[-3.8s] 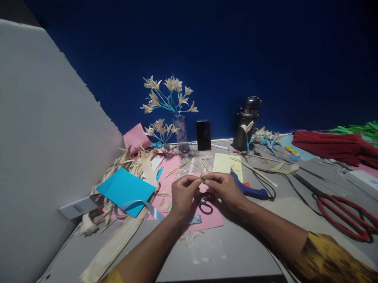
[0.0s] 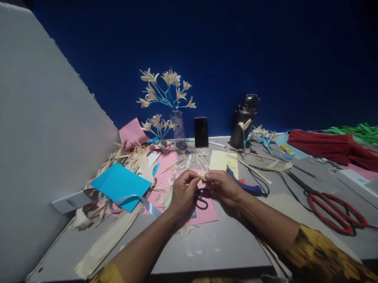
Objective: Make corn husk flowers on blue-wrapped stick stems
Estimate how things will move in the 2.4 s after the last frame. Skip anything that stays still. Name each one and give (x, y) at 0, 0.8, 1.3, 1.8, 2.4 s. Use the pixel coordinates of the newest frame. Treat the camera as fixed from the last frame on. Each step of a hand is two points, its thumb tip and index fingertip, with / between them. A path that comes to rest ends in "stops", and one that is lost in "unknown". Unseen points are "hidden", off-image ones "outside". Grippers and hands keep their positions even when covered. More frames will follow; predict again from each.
right hand: (203, 175)/(207, 181) (207, 167)/(208, 177) (201, 177)/(206, 180) (204, 174)/(206, 177) (205, 173)/(207, 177)

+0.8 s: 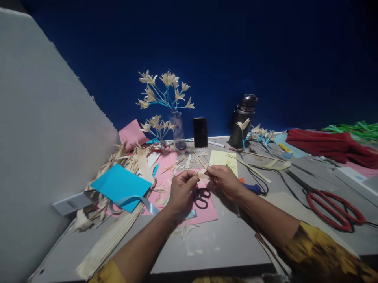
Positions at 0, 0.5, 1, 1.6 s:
right hand: (206, 167)/(207, 176) (200, 176)/(205, 180) (203, 173)/(205, 176) (204, 173)/(206, 176)

